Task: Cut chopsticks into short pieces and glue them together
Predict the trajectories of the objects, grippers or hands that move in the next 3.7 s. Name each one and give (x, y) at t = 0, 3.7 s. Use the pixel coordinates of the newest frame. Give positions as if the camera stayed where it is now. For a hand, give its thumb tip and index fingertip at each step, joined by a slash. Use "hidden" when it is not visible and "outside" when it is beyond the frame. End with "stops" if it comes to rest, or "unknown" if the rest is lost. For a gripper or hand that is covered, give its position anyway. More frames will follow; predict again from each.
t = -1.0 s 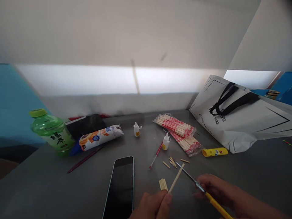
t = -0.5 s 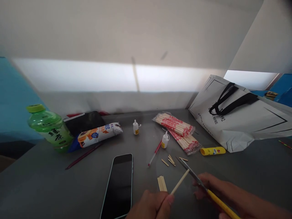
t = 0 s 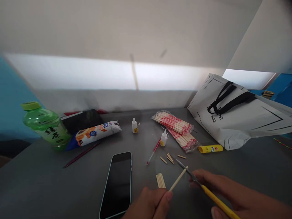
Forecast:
long wooden chopstick: (172, 189) (166, 184)
left hand: (173, 191)/(163, 218) (169, 184)/(161, 213)
right hand: (218, 216)/(198, 175) (202, 214)/(193, 197)

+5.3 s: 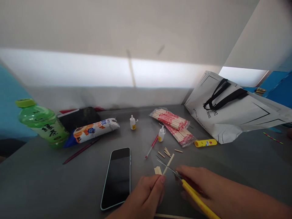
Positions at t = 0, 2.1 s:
long wooden chopstick: (162, 176) (165, 183)
left hand: (165, 176)/(160, 203) (165, 173)/(164, 164)

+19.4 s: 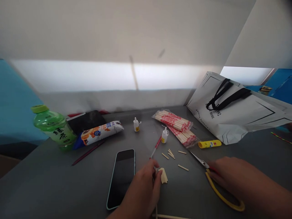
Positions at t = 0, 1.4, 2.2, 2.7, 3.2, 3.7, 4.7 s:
long wooden chopstick: (156, 198) (158, 191) stops
left hand: (162, 171)/(162, 171) (159, 187)/(164, 169) (159, 185)/(165, 167) (159, 184)/(163, 167) (160, 185)/(163, 171) (160, 184)/(165, 170) (161, 189)/(165, 168)

